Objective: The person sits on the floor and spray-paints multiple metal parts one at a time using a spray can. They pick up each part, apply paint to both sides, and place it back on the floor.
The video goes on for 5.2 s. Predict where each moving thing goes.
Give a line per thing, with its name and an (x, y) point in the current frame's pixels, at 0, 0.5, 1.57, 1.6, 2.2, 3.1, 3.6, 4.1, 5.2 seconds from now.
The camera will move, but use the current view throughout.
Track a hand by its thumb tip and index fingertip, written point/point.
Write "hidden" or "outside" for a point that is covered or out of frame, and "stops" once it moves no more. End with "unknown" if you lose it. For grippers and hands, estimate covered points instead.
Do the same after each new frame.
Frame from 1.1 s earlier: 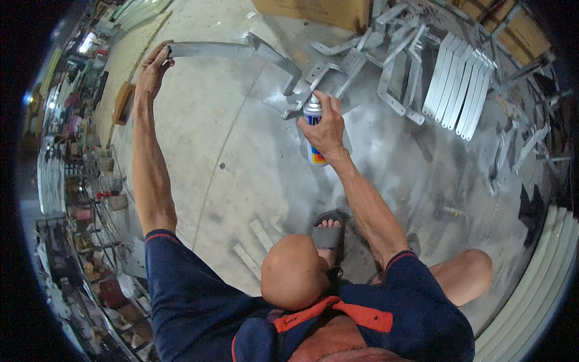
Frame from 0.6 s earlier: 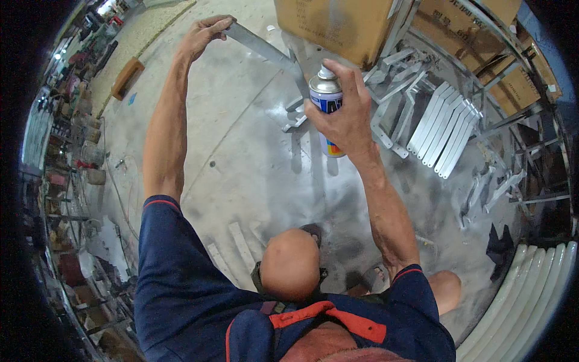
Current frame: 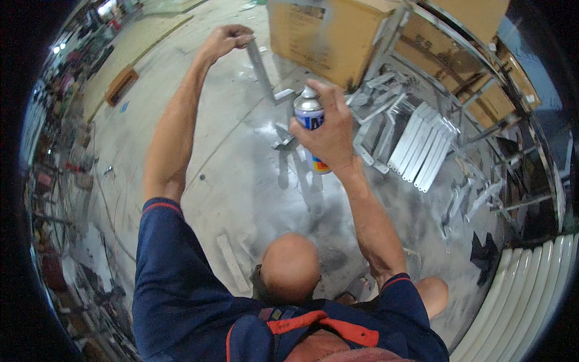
spray paint can: (312, 129) (296, 128) (287, 109) (287, 108) (290, 122) (299, 140) (304, 153) (318, 155) (314, 162)
long bent metal bracket: (272, 97) (272, 98) (264, 78) (264, 80) (271, 90) (272, 95) (266, 98) (255, 94) (229, 80)
left hand: (252, 36)/(251, 35) (255, 37)/(250, 36) (254, 40)/(248, 39) (254, 40)/(248, 39) (258, 35)/(251, 34) (255, 34)/(248, 34) (245, 31)/(241, 31) (230, 30)/(228, 31) (173, 54)/(173, 56)
right hand: (297, 117)/(310, 82) (282, 122)/(287, 88) (274, 108)/(283, 72) (274, 107)/(284, 71) (273, 106)/(280, 70) (284, 132)/(291, 101) (294, 145)/(305, 118) (307, 143)/(319, 120) (306, 151)/(321, 133)

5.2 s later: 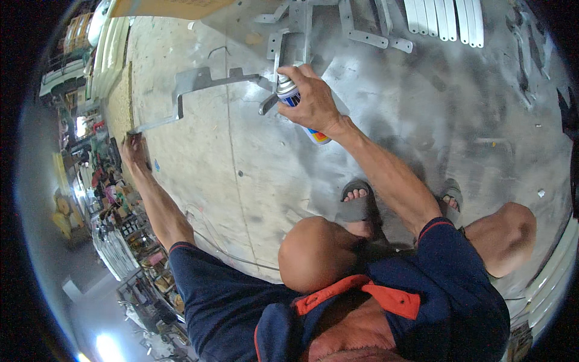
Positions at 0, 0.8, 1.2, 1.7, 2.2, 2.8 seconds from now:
spray paint can: (301, 109) (297, 107) (277, 119) (258, 109) (288, 102) (341, 130)
long bent metal bracket: (185, 85) (185, 112) (201, 95) (205, 74) (215, 61) (245, 35)
left hand: (128, 133)/(131, 131) (134, 149)/(138, 144) (121, 121)/(122, 117) (128, 43)/(131, 38) (132, 40)/(134, 40) outside
right hand: (283, 105)/(279, 72) (281, 100)/(282, 73) (262, 117)/(252, 83) (240, 107)/(210, 73) (262, 98)/(243, 59) (320, 108)/(333, 69)

